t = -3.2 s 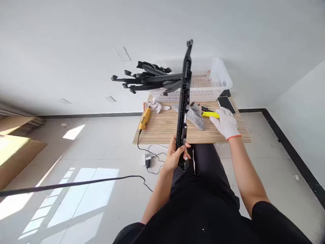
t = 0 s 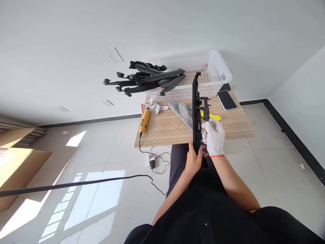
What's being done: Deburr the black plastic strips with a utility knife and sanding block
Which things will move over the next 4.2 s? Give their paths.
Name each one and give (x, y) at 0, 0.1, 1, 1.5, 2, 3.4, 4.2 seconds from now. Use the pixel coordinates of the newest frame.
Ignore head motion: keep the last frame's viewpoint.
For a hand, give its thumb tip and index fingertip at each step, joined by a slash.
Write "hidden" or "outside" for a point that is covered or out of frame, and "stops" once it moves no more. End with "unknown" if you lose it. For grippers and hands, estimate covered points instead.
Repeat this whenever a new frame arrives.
long black plastic strip: (196, 117) (196, 117) (195, 117) (193, 115) (194, 108) (188, 104) (186, 103)
black caliper: (207, 119) (207, 119) (208, 120) (216, 115) (211, 129) (206, 136) (206, 135)
left hand: (202, 147)/(199, 144) (202, 147)/(199, 144) (201, 147)/(198, 144) (202, 145)/(199, 144) (200, 133)/(200, 133) (195, 131)/(195, 131) (194, 129)/(193, 131)
right hand: (206, 121)/(209, 121) (206, 122)/(209, 121) (209, 123)/(209, 116) (215, 126)/(221, 114) (214, 139)/(218, 124) (209, 147)/(210, 130) (204, 142)/(209, 133)

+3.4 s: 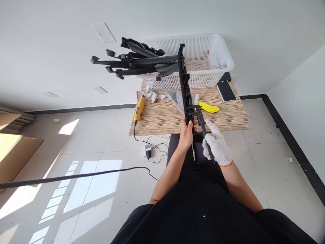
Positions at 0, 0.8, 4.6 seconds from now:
black caliper: (203, 126) (202, 125) (222, 107)
left hand: (191, 120)/(192, 121) (190, 119)/(190, 120) (176, 126)/(181, 125)
right hand: (205, 137)/(207, 120) (200, 132)/(206, 124) unknown

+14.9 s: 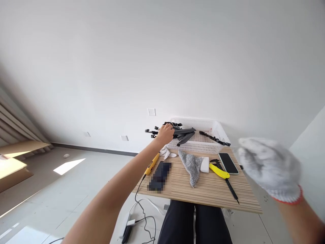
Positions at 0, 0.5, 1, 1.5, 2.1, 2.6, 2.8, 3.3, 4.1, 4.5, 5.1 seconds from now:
long black plastic strip: hidden hidden hidden (172, 126) (175, 114) (173, 110) (170, 116) (187, 182) (192, 161) (189, 164) (191, 160)
left hand: (171, 135)/(174, 133) (176, 139)/(182, 133) (175, 135)/(177, 134) (178, 135)/(178, 133) (169, 114)/(172, 114) (160, 112)/(161, 114) (147, 119)/(150, 122) (167, 159)/(174, 168) (197, 179)/(196, 172) (194, 176)/(193, 174) (195, 177)/(192, 176)
right hand: (235, 152)/(232, 143) (185, 149)/(187, 138) (182, 144)/(183, 140) (183, 144)/(183, 140) (181, 143)/(181, 139) (178, 143)/(182, 131) unknown

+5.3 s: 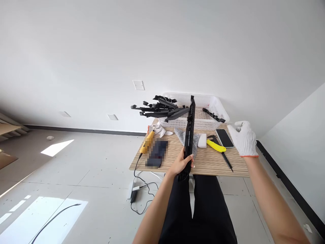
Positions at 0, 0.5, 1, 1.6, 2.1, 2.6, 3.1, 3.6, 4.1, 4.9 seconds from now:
long black plastic strip: (189, 138) (190, 135) (191, 138) (191, 137) (190, 141) (188, 162) (196, 166) (194, 168) (189, 166) (186, 167)
black caliper: (223, 153) (223, 153) (221, 151) (217, 150) (219, 147) (236, 142) (214, 137) (211, 132) (205, 132) (204, 133)
yellow utility knife: (216, 146) (216, 146) (216, 146) (207, 145) stops
white sanding block: (202, 140) (199, 137) stops
left hand: (194, 154)/(191, 152) (194, 155)/(191, 153) (194, 154)/(192, 154) (194, 155)/(191, 155) (193, 164)/(190, 162) (192, 179)/(190, 181) (196, 185)/(197, 188) (192, 190)/(194, 194) (189, 184)/(190, 189) (187, 184)/(190, 189)
right hand: (228, 126)/(234, 125) (197, 145)/(196, 140) (224, 150)/(225, 147) (217, 155)/(224, 149) (221, 156)/(223, 160) (235, 154)/(234, 156) (212, 143)/(221, 144) (216, 138)/(219, 131) (210, 136)/(210, 129) (206, 136)/(213, 137)

